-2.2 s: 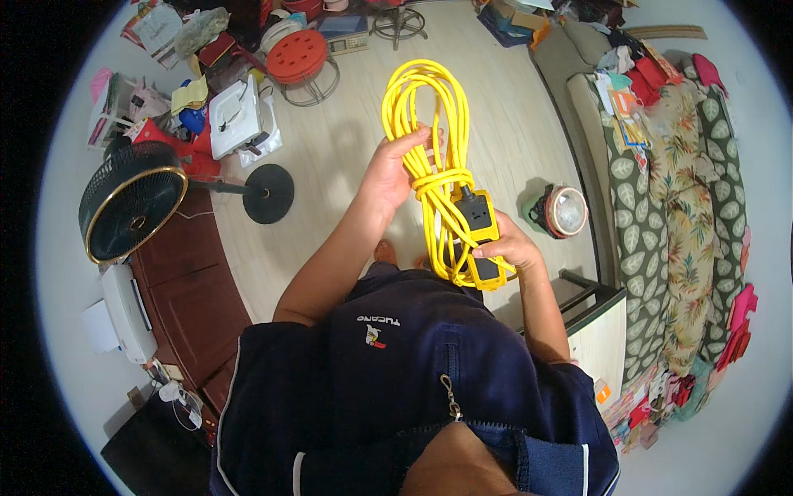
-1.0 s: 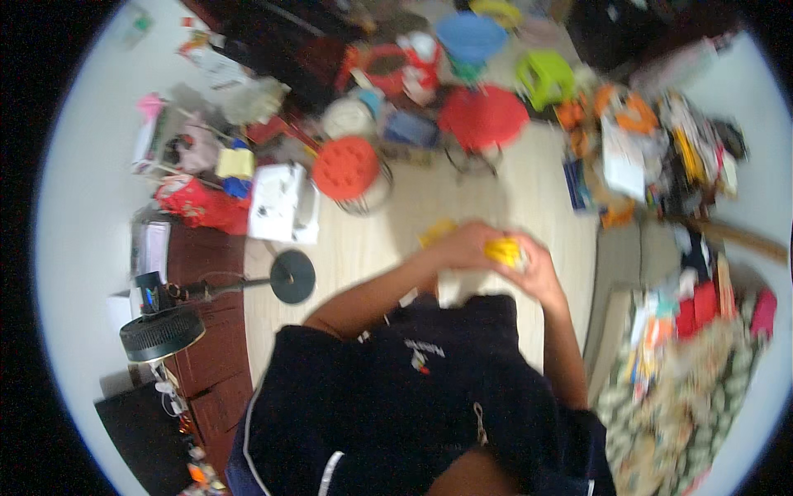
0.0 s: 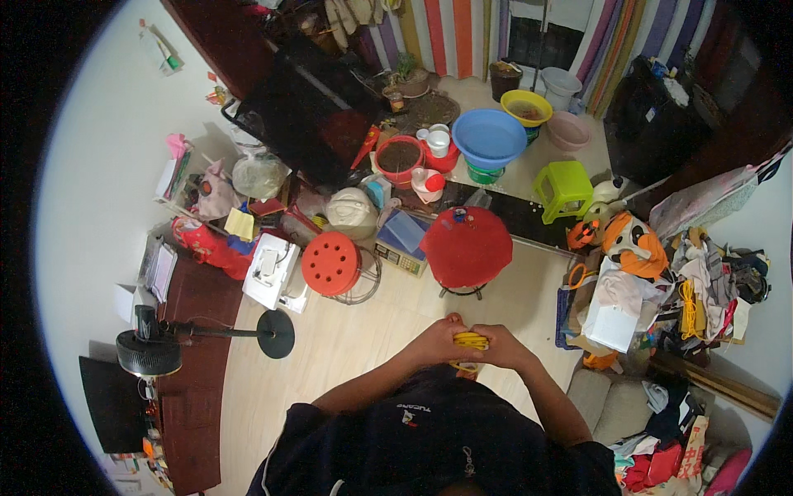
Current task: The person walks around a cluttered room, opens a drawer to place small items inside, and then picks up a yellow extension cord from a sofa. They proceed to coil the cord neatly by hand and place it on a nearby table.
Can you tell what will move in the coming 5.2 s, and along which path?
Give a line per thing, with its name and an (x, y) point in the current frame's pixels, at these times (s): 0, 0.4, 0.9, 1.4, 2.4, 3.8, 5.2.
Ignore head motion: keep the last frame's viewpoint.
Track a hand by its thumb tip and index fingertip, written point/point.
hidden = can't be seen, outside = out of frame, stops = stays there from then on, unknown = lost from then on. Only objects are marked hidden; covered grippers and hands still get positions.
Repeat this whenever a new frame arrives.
coiled yellow extension cord with power strip: (470, 343) (507, 278) (562, 222) (580, 212) (585, 191) (609, 172) (628, 188)
left hand: (476, 355)/(471, 341) (518, 276)/(516, 256) (549, 229)/(563, 199) (574, 218)/(576, 200) (589, 186)/(589, 175) (618, 198)/(602, 187) (633, 216)/(622, 199)
right hand: (467, 354)/(471, 339) (507, 280)/(516, 274) (553, 220)/(559, 221) (583, 211)/(582, 214) (582, 209)/(577, 204) (616, 157)/(615, 163) (637, 176)/(630, 174)

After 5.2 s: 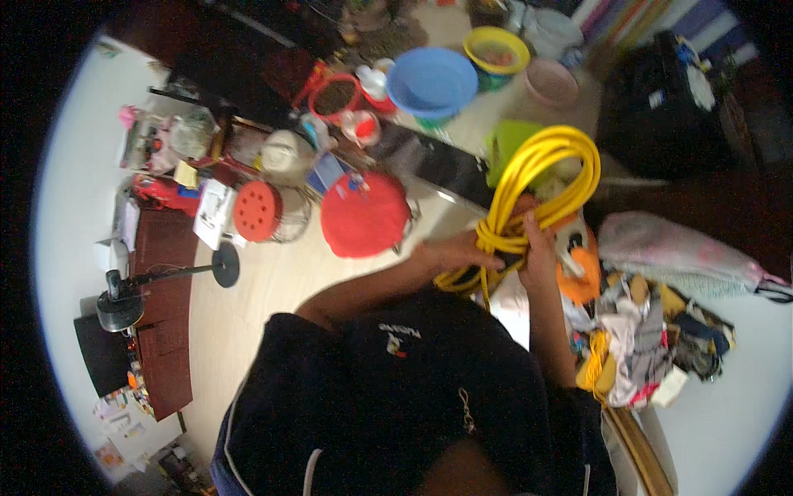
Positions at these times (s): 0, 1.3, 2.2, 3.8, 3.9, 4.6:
coiled yellow extension cord with power strip: (514, 223) (578, 238) (575, 65) (309, 1) (306, 1) (220, 66)
left hand: (500, 269)/(512, 228) (351, 207)/(353, 209) (391, 191)/(394, 196) (355, 185)/(356, 188) (353, 187)/(354, 190) (308, 150)/(314, 151)
right hand: (531, 214)/(526, 204) (615, 232)/(597, 234) (593, 46)/(583, 52) outside outside (196, 51)/(203, 52)

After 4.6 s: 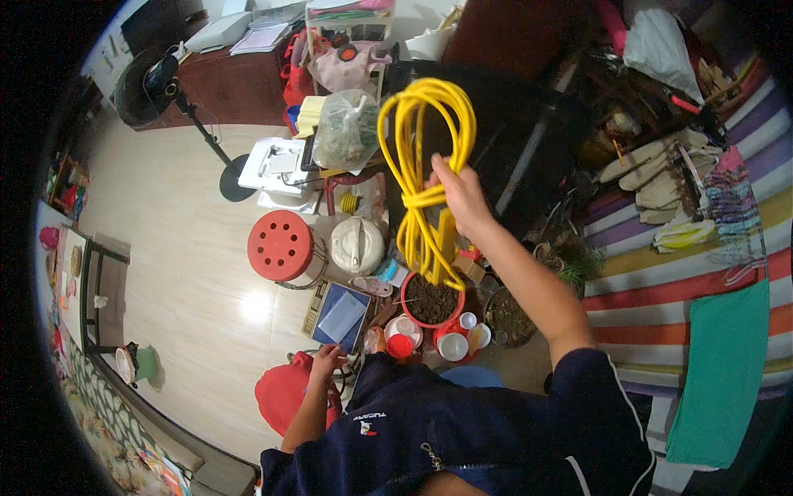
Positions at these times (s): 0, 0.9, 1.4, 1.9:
coiled yellow extension cord with power strip: (425, 192) (405, 103) (400, 118) (401, 115)
left hand: (336, 348)/(339, 350) (332, 396)/(336, 397) (326, 412)/(331, 414) (333, 393)/(336, 396)
right hand: (438, 160)/(436, 177) (405, 62)/(405, 67) (394, 92)/(404, 98) (431, 303)/(436, 303)

